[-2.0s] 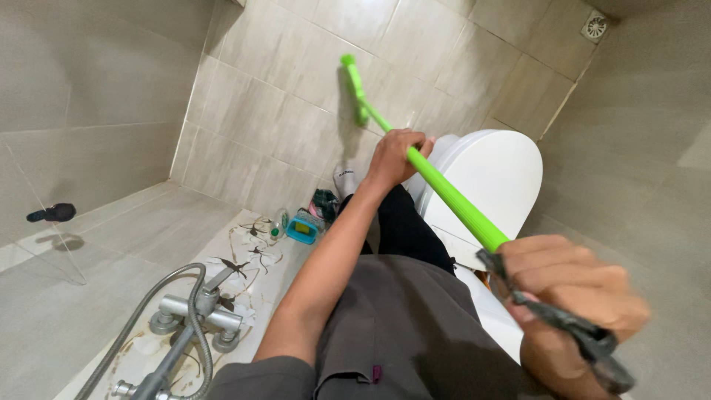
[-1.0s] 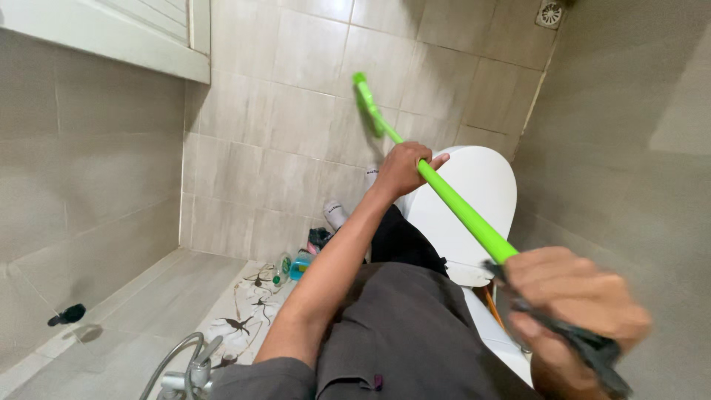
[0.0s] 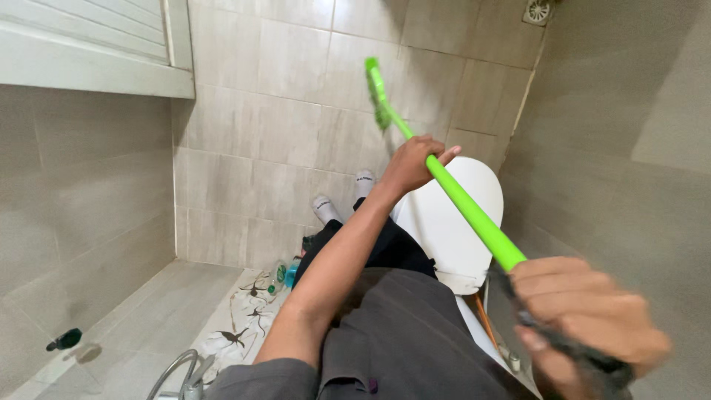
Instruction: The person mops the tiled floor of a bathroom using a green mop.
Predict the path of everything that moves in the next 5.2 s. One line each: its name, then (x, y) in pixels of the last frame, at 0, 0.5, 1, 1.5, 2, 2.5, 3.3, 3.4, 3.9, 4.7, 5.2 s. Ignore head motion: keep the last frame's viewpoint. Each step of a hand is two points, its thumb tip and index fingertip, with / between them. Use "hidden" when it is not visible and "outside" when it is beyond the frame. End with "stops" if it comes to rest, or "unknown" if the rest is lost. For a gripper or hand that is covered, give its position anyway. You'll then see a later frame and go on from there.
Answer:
green long-handled mop: (437, 169) (359, 200) (369, 204) (364, 206) (349, 219) (357, 196) (335, 217) (344, 207) (283, 225) (287, 214) (264, 253)
left hand: (455, 150)/(434, 162) (367, 186)/(359, 193) (379, 186)/(371, 194) (379, 183)/(370, 191) (363, 201)/(357, 208) (377, 169)/(367, 178) (357, 193)/(350, 202) (372, 181)/(363, 190) (303, 199)/(299, 207) (321, 183)/(317, 189) (290, 227)/(288, 232)
right hand: (517, 319)/(541, 334) (448, 248)/(440, 251) (487, 263)/(494, 295) (399, 315)/(410, 338) (455, 268)/(453, 292) (392, 307)/(403, 332) (367, 302)/(377, 321) (353, 325)/(375, 343) (343, 271)/(361, 287) (342, 304)/(372, 327) (280, 290)/(296, 303)

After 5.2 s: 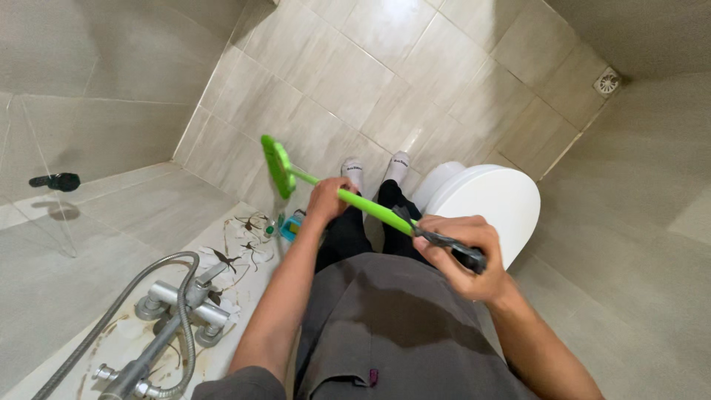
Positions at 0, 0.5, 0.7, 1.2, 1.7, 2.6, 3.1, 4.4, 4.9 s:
green long-handled mop: (350, 198) (386, 175) (352, 196) (387, 176) (363, 194) (394, 192) (467, 178) (467, 181) (537, 186)
left hand: (356, 184)/(349, 189) (398, 160)/(390, 164) (360, 183)/(353, 187) (402, 159)/(394, 165) (369, 180)/(362, 185) (393, 180)/(385, 185) (473, 163)/(453, 170) (446, 164)/(430, 172) (519, 168)/(505, 171)
right hand: (421, 241)/(432, 260) (519, 265)/(514, 288) (473, 227)/(471, 257) (444, 282)/(468, 305) (479, 236)/(474, 252) (511, 243)/(506, 262) (557, 330)/(571, 367) (657, 263)/(608, 291) (581, 318)/(607, 347)

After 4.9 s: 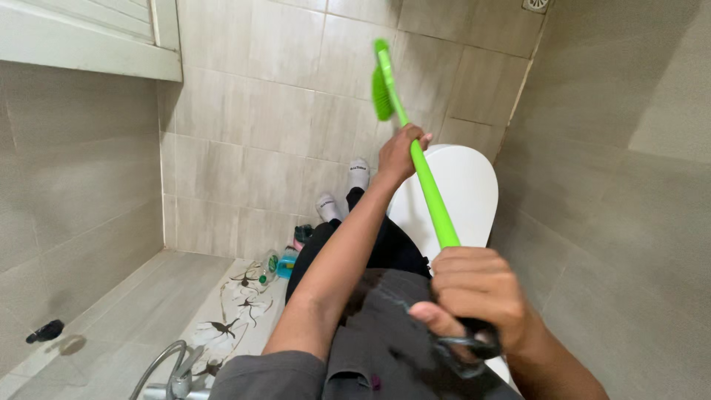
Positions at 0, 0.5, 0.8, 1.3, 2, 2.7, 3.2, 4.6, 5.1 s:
green long-handled mop: (419, 157) (389, 171) (332, 206) (397, 184) (315, 219) (258, 226) (276, 209) (251, 218) (238, 230)
left hand: (428, 134)/(420, 141) (396, 157)/(384, 169) (333, 196)/(327, 203) (416, 163)/(401, 173) (330, 200)/(328, 210) (280, 201)/(278, 207) (309, 173)/(309, 179) (289, 187)/(286, 193) (274, 197)/(273, 199)
right hand: (418, 300)/(466, 315) (578, 216)/(567, 259) (413, 203)/(421, 239) (386, 309)/(431, 331) (371, 256)/(403, 283) (310, 239)/(341, 264) (279, 312)/(324, 329) (312, 265)/(335, 273) (240, 294)/(280, 316)

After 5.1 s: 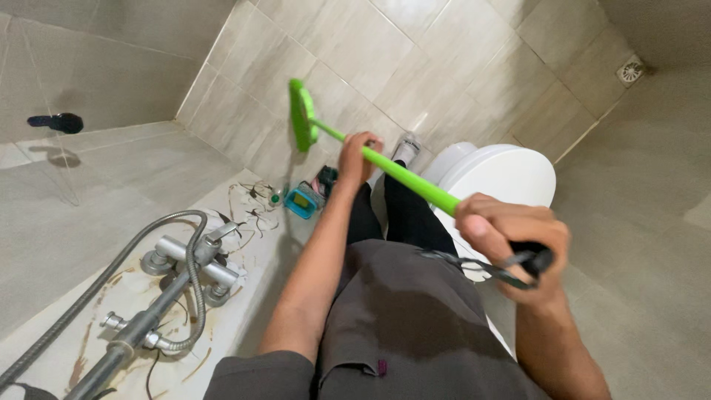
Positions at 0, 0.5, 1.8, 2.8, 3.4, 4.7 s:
green long-handled mop: (374, 157) (445, 153) (515, 156) (649, 85) outside (606, 37)
left hand: (381, 142)/(376, 143) (444, 147)/(433, 145) (486, 142)/(472, 145) (588, 92)/(565, 100) (671, 48)/(639, 60) (559, 49)/(544, 59)
right hand: (477, 221)/(488, 261) (656, 261)/(630, 301) (671, 234)/(665, 274) outside outside outside

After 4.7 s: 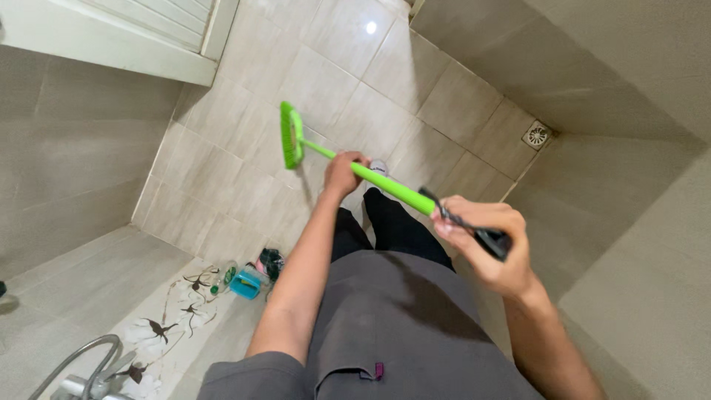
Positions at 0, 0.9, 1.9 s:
green long-handled mop: (363, 172) (314, 205) (262, 241)
left hand: (370, 160)/(363, 167) (331, 185)/(328, 193) (284, 212)/(285, 219)
right hand: (444, 230)/(447, 235) (390, 248)/(411, 273) (295, 294)/(303, 303)

